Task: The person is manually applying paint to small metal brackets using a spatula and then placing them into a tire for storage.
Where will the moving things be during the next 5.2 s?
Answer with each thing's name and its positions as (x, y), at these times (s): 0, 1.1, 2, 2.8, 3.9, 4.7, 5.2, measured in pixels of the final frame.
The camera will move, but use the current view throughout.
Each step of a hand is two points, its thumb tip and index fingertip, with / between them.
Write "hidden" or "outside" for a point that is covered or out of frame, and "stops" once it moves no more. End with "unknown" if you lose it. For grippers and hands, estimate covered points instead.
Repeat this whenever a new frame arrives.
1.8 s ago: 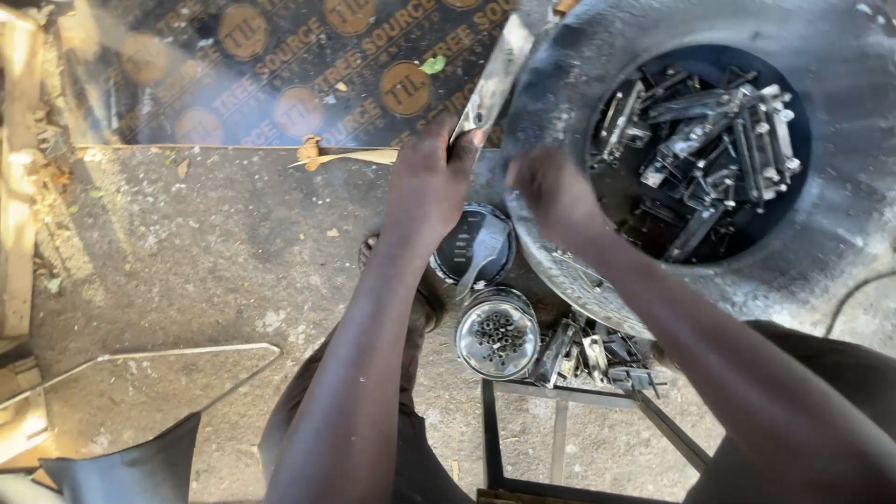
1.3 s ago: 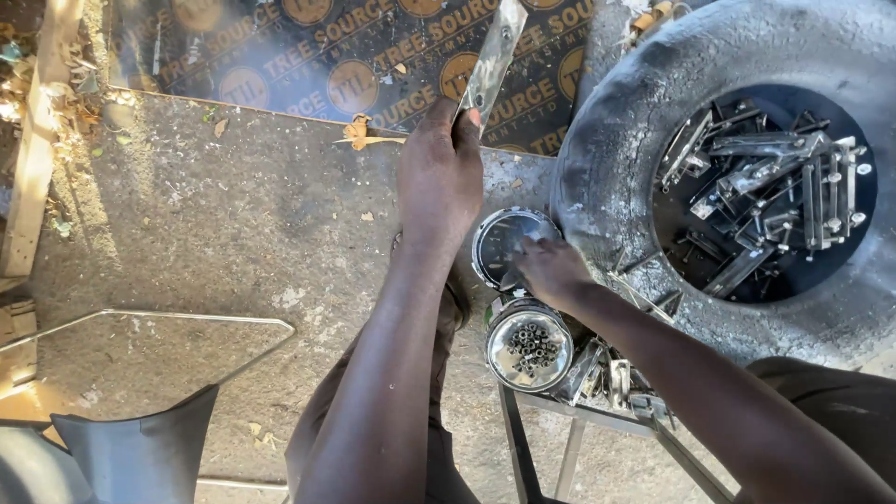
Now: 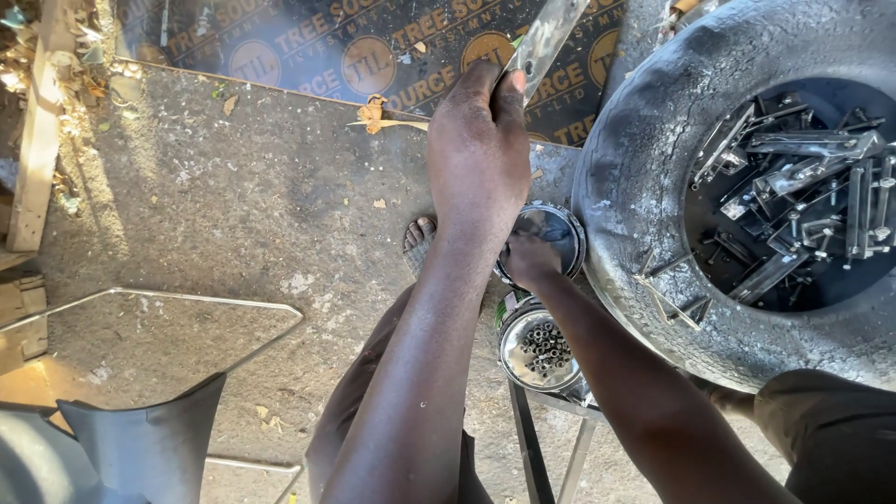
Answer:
metal angle bracket with holes: (543, 45) (550, 50) (565, 46) (587, 48) (627, 66) (830, 143) (762, 157)
grey paint-covered flat brush: hidden (548, 236) (551, 261) (572, 256) (687, 221) outside outside
left hand: (516, 78)/(513, 118) (533, 75)/(533, 102) (551, 67)/(547, 102) (553, 80)/(548, 112) (578, 86)/(577, 102) (781, 163)/(764, 163) (754, 160)/(763, 154)
right hand: (498, 248)/(505, 248) (556, 234)/(549, 235) (560, 259)/(559, 259) (573, 251)/(575, 251) (752, 189)/(706, 212) outside outside

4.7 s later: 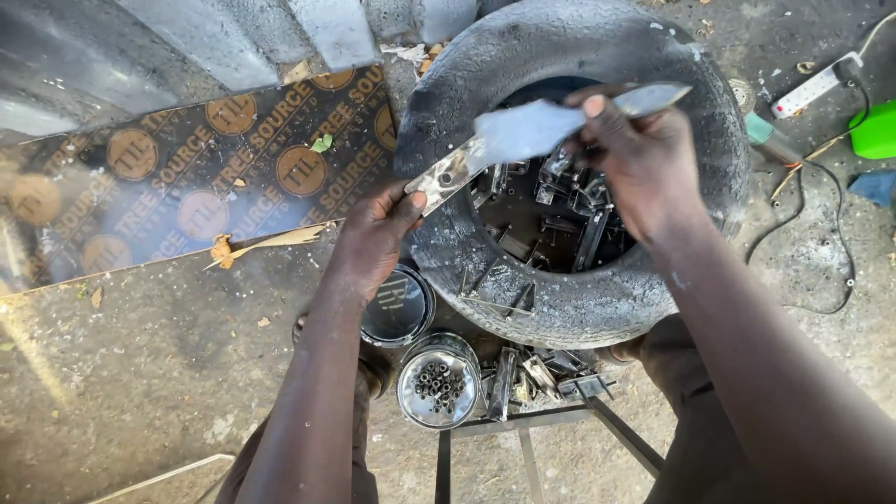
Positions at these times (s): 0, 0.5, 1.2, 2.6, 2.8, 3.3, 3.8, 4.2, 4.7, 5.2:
metal angle bracket with holes: (456, 168) (426, 194) (419, 185) (433, 152) (439, 151) (431, 158) (452, 157) (455, 138) (435, 154) (437, 137)
grey paint-covered flat brush: (577, 119) (516, 149) (504, 138) (578, 88) (610, 72) (542, 109) (591, 81) (487, 151) (521, 111) (507, 104)
left hand: (425, 198)/(433, 196) (417, 200)/(432, 189) (409, 190)/(424, 180) (377, 177)/(390, 171) (379, 178)/(394, 170) (389, 176)/(399, 182) (398, 177)/(412, 181) (397, 175)/(414, 172) (392, 177)/(405, 168) (380, 170)/(387, 160)
right hand: (592, 108)/(574, 113) (534, 131)/(520, 136) (524, 118)/(510, 128) (600, 63)/(584, 76) (628, 50)/(610, 62) (564, 84)/(551, 95) (586, 68)/(580, 75) (498, 135)/(485, 143) (537, 105)/(523, 104) (516, 129)/(506, 101)

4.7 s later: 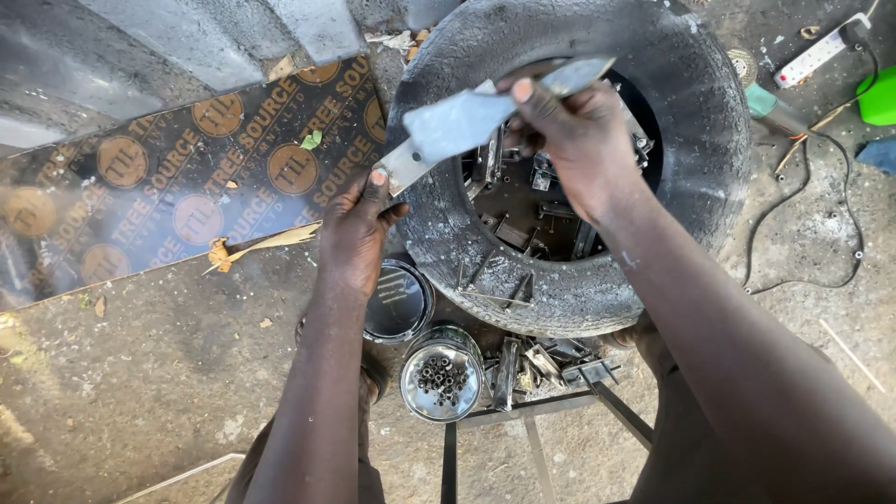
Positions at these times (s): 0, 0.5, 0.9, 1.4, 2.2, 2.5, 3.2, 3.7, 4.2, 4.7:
metal angle bracket with holes: (423, 150) (424, 131) (394, 125) (420, 131) (429, 140) (431, 143) (428, 142) (437, 146) (435, 131) (405, 111)
grey paint-covered flat brush: (507, 102) (491, 95) (453, 190) (573, 63) (565, 60) (527, 90) (569, 79) (590, 56) (495, 129) (446, 196)
left hand: (379, 176)/(393, 165) (367, 170)/(374, 158) (348, 166)/(356, 169) (365, 169)/(378, 164) (371, 170)/(375, 167) (379, 181)/(387, 175) (380, 187)/(383, 181) (384, 189)/(391, 178) (382, 177)/(392, 189) (365, 169)/(372, 175)
right hand: (522, 95)/(508, 94) (503, 121)/(489, 93) (459, 187)/(456, 181) (590, 53)/(570, 56) (581, 55)/(565, 50) (550, 81)/(532, 91) (588, 57)/(569, 67) (618, 36)/(596, 48) (500, 130)/(498, 130) (458, 214)/(443, 200)

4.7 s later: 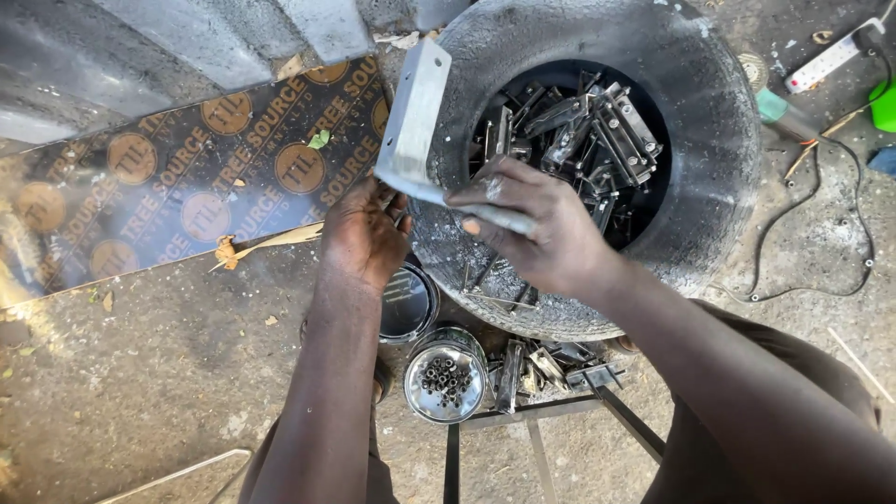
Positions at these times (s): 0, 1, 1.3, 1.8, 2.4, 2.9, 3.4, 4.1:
metal angle bracket with holes: (414, 115) (434, 110) (434, 104) (418, 100) (406, 78) (392, 83) (446, 87) (467, 113)
grey paint-covered flat brush: (455, 202) (525, 123) (507, 168) (465, 227) (493, 149) (459, 227) (511, 192) (668, 42)
left hand: (374, 172)/(381, 178) (388, 175)/(392, 168) (387, 171)/(393, 168) (376, 166)/(383, 166) (362, 162)/(378, 161) (353, 153)/(365, 149) (390, 171)/(386, 146) (400, 175)/(403, 168)
right hand: (466, 219)/(452, 205) (537, 120)/(529, 135) (521, 169)/(502, 166) (481, 253)/(466, 238) (535, 147)/(508, 134) (470, 248)/(448, 222) (527, 216)/(510, 188) (689, 35)/(661, 32)

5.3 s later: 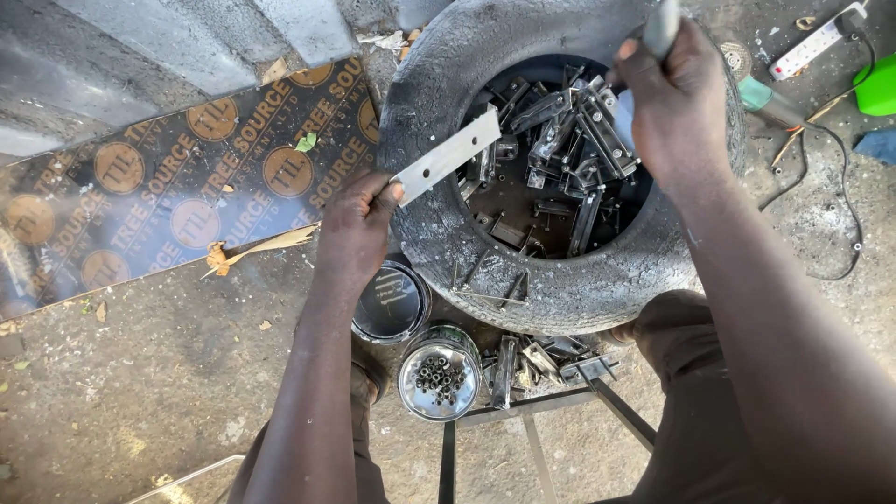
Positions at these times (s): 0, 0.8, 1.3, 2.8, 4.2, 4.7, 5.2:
metal angle bracket with holes: (444, 158) (454, 227) (427, 191) (218, 209) (388, 148) (391, 158) (351, 222)
grey paint-covered flat brush: (650, 59) (473, 209) (459, 217) (381, 301) (453, 139) (481, 131) (433, 189)
left hand: (400, 185)/(399, 194) (447, 225)/(447, 225) (434, 195)/(452, 235) (208, 236)/(225, 243) (348, 190)/(372, 202) (341, 191)/(363, 200) (307, 251)/(320, 270)
right hand: (627, 52)/(624, 54) (474, 219)/(470, 219) (459, 217)/(456, 213) (372, 303)/(377, 296) (478, 110)/(454, 124) (501, 103)/(482, 117) (444, 163)/(435, 177)

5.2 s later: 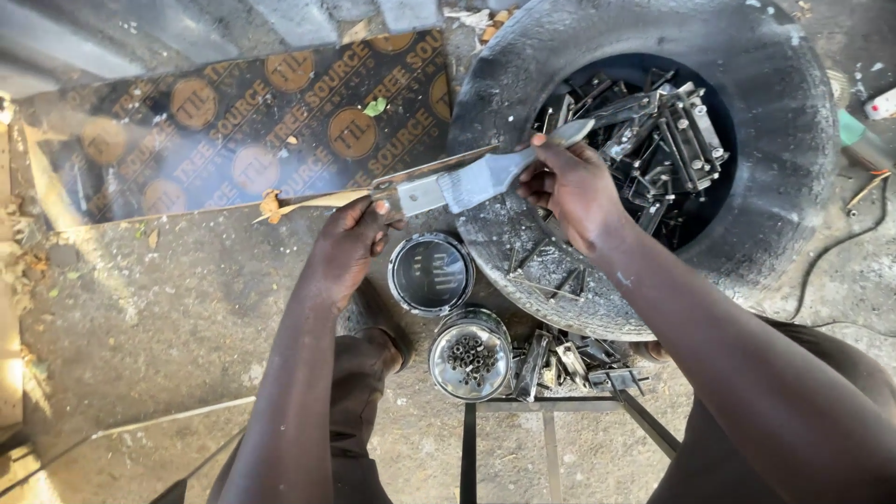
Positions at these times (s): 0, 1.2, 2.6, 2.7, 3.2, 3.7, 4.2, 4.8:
metal angle bracket with holes: (434, 182) (437, 175) (437, 145) (440, 144) (444, 145) (434, 127) (442, 117) (438, 107)
grey paint-covered flat brush: (518, 164) (496, 143) (501, 108) (493, 109) (489, 116) (536, 82) (485, 119) (559, 74)
left hand: (387, 204)/(395, 224) (394, 184)/(395, 207) (400, 172)/(415, 182) (402, 172)/(417, 182) (409, 165)/(423, 176) (391, 165)/(406, 163) (400, 158)/(404, 163) (402, 150)/(412, 154)
right hand: (536, 138)/(521, 152) (515, 153)/(495, 137) (521, 113)/(508, 95) (517, 118)/(498, 104) (504, 125)/(492, 109) (553, 86)/(548, 72) (487, 151)/(482, 119) (581, 81)/(567, 65)

